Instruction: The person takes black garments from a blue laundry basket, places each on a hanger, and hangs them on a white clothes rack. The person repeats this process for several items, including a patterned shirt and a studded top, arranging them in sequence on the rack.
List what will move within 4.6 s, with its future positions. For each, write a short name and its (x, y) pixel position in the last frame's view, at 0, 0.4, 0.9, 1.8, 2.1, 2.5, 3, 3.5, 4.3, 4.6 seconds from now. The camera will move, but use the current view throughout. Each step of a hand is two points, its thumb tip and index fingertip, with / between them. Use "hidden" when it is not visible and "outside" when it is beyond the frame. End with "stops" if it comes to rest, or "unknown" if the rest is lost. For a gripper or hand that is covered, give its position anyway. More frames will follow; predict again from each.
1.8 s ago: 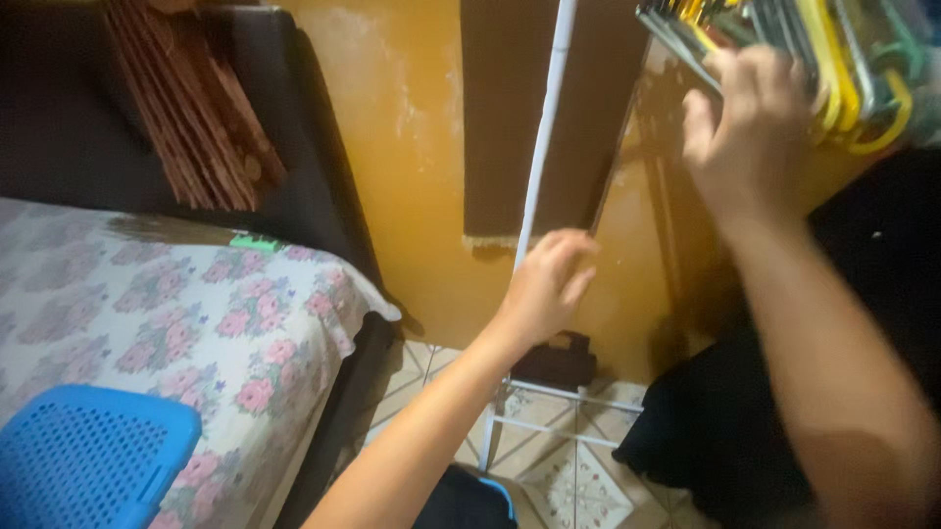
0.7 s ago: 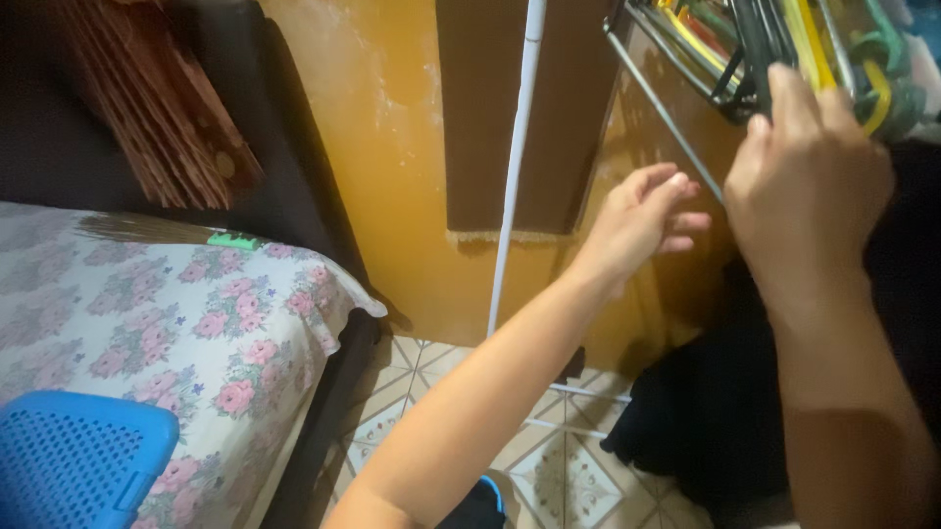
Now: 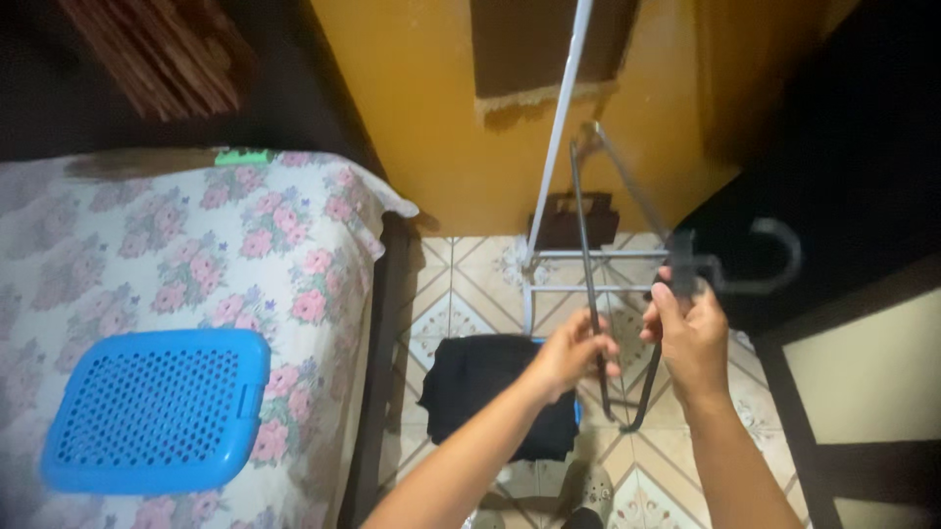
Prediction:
black plastic hanger: (640, 276) (594, 378) (572, 352) (553, 352) (583, 369) (584, 372) (603, 377) (648, 345) (625, 266) (663, 249)
black studded top: (493, 394) (493, 394) (504, 350) (501, 336) (504, 350) (513, 370) (534, 394) (508, 400) (534, 384) (547, 376)
left hand: (604, 341)/(605, 325) (541, 433)/(538, 425) (490, 387)/(480, 390) (551, 376)/(548, 370) (550, 383)/(546, 374) (524, 348)/(525, 354) (517, 331)/(525, 329) (469, 299)/(476, 300) (451, 291)/(452, 279) (455, 274)/(469, 271)
right hand: (660, 288)/(657, 279) (610, 367)/(602, 379) (576, 349)/(575, 351) (538, 360)/(547, 351) (580, 375)/(575, 368) (579, 380)/(570, 375) (593, 382)/(595, 381) (628, 347)/(626, 351) (623, 273)/(625, 286) (662, 247)/(664, 254)

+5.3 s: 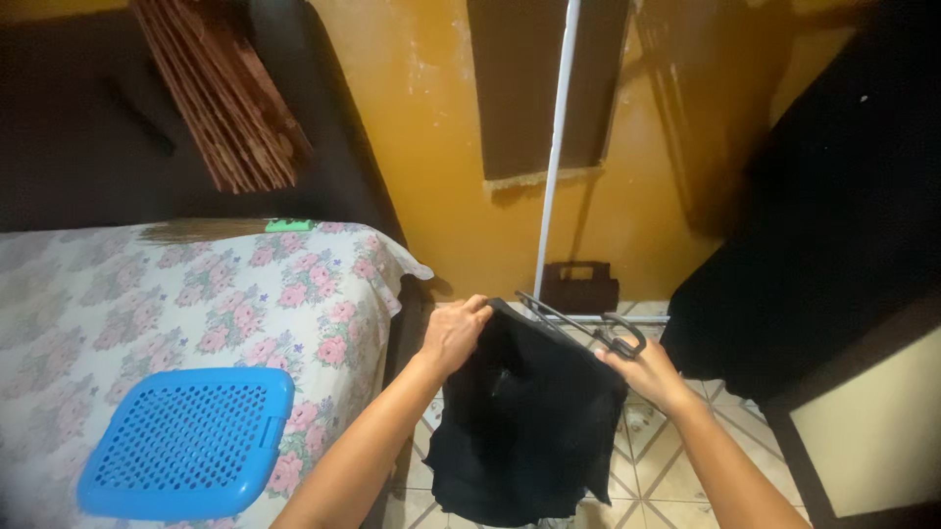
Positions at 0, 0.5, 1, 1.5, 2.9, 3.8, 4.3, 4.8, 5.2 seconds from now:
black plastic hanger: (595, 341) (626, 362) (602, 370) (581, 366) (547, 353) (482, 376) (510, 384) (526, 384) (531, 392)
black studded top: (526, 414) (496, 404) (505, 406) (502, 404) (484, 422) (497, 436) (521, 439) (536, 444) (554, 445)
left hand: (476, 326)/(486, 313) (475, 314)/(482, 300) (482, 304)/(486, 288) (477, 312)/(495, 297) (509, 348)/(500, 342) (466, 365)/(461, 359) (508, 381)/(505, 373) (525, 385)/(519, 383) (518, 397)/(515, 383)
right hand: (599, 353)/(607, 353) (641, 369)/(639, 353) (602, 371)/(602, 360) (582, 366)/(584, 363) (517, 399)/(531, 390) (579, 417)/(568, 406) (605, 402)/(596, 396) (606, 392)/(602, 388) (611, 375)/(611, 356)

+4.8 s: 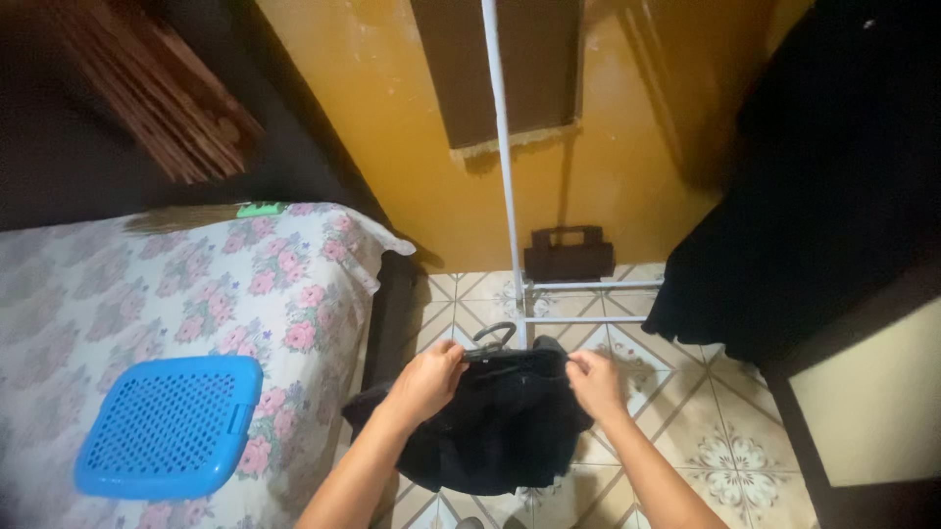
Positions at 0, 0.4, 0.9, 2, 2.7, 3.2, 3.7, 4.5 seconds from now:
black plastic hanger: (478, 363) (476, 371) (471, 365) (449, 322) (472, 304) (476, 279) (470, 257) (478, 220)
black studded top: (488, 422) (499, 422) (486, 426) (441, 419) (438, 396) (470, 378) (476, 364) (473, 349)
left hand: (465, 365)/(460, 362) (457, 377)/(455, 363) (443, 369)/(448, 349) (351, 364)/(346, 342) (354, 310)/(352, 289) (407, 277)/(403, 263) (397, 262)/(395, 249) (386, 227)/(386, 208)
right hand: (568, 365)/(565, 361) (562, 349)/(562, 330) (511, 363)/(500, 345) (483, 315)/(479, 302) (516, 308)/(513, 294) (566, 316)/(565, 266) (630, 293)/(631, 271) (562, 227)/(566, 215)

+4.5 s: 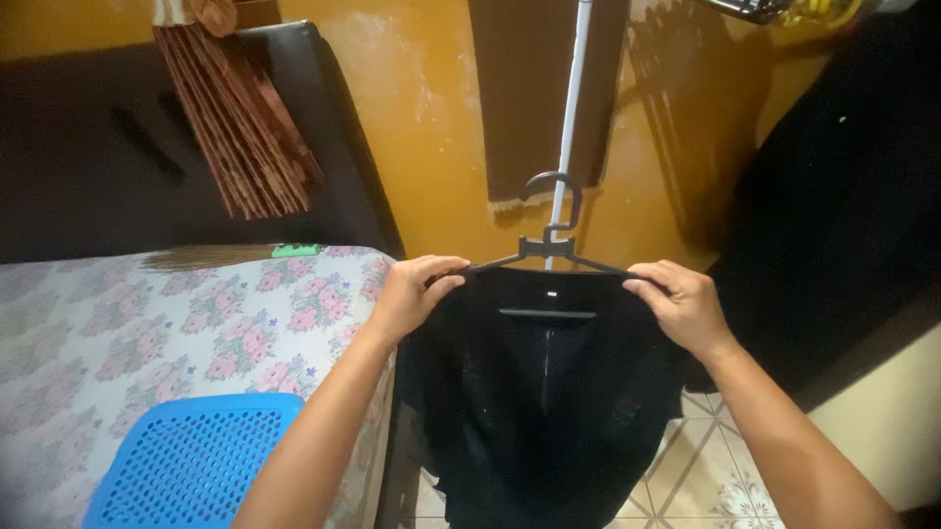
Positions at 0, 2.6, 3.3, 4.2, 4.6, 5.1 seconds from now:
black plastic hanger: (548, 275) outside hidden outside outside outside
black studded top: (544, 397) outside outside outside outside (926, 25)
left hand: (462, 278)/(462, 261) outside outside outside outside outside

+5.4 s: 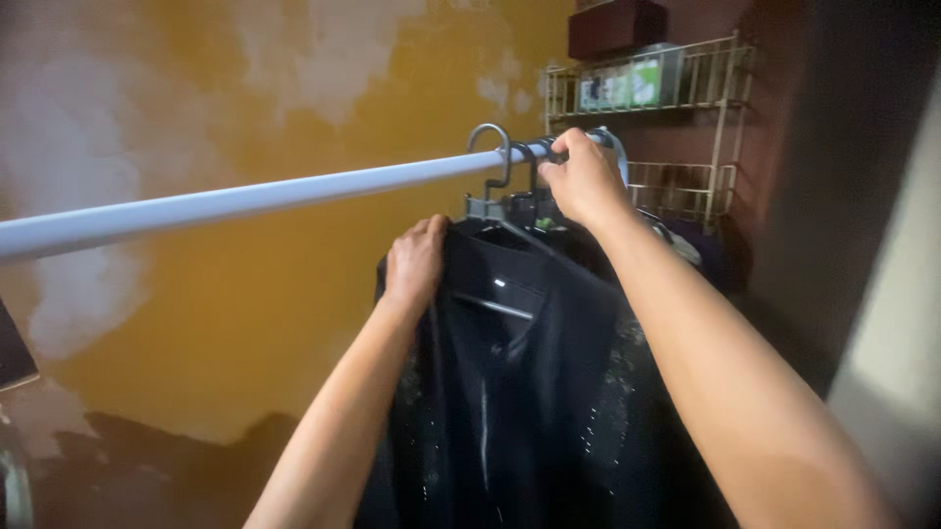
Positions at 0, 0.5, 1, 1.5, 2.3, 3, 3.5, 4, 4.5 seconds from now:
black plastic hanger: (494, 247) (498, 252) (506, 260) (534, 264) hidden hidden hidden hidden hidden
black studded top: (500, 389) (502, 380) (518, 385) outside stops
left hand: (434, 236)/(444, 223) (439, 244)/(448, 232) (445, 252)/(451, 238) (307, 330)/(286, 291) outside outside unknown
right hand: (542, 167)/(557, 154) (538, 169)/(539, 156) (512, 146)/(520, 155) (244, 216)/(245, 189) outside outside outside unknown

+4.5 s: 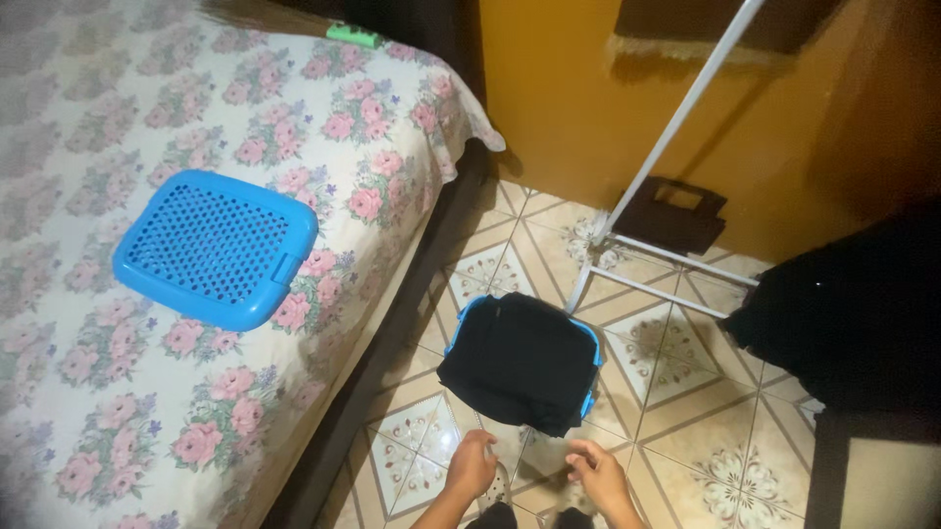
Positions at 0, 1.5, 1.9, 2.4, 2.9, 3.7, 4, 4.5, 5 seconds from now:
black pants with tan trim: (518, 363) (522, 329) (532, 332) (542, 367) (527, 346) (501, 337) (523, 327) (545, 310) (570, 272)
left hand: (494, 457)/(491, 443) (498, 337)/(490, 338) (573, 356)/(567, 360) (537, 360)/(536, 335) (485, 288)/(492, 276) (521, 277)/(537, 264) (485, 242)/(502, 242) (521, 222)/(532, 221) (531, 213)/(544, 204)
right hand: (570, 457)/(568, 444) (558, 354)/(556, 345) (565, 364)/(565, 346) (580, 352)/(571, 347) (613, 305)/(606, 299) (534, 309)/(534, 293) (597, 291)/(598, 276) (643, 260)/(633, 243) (639, 277)/(624, 255)

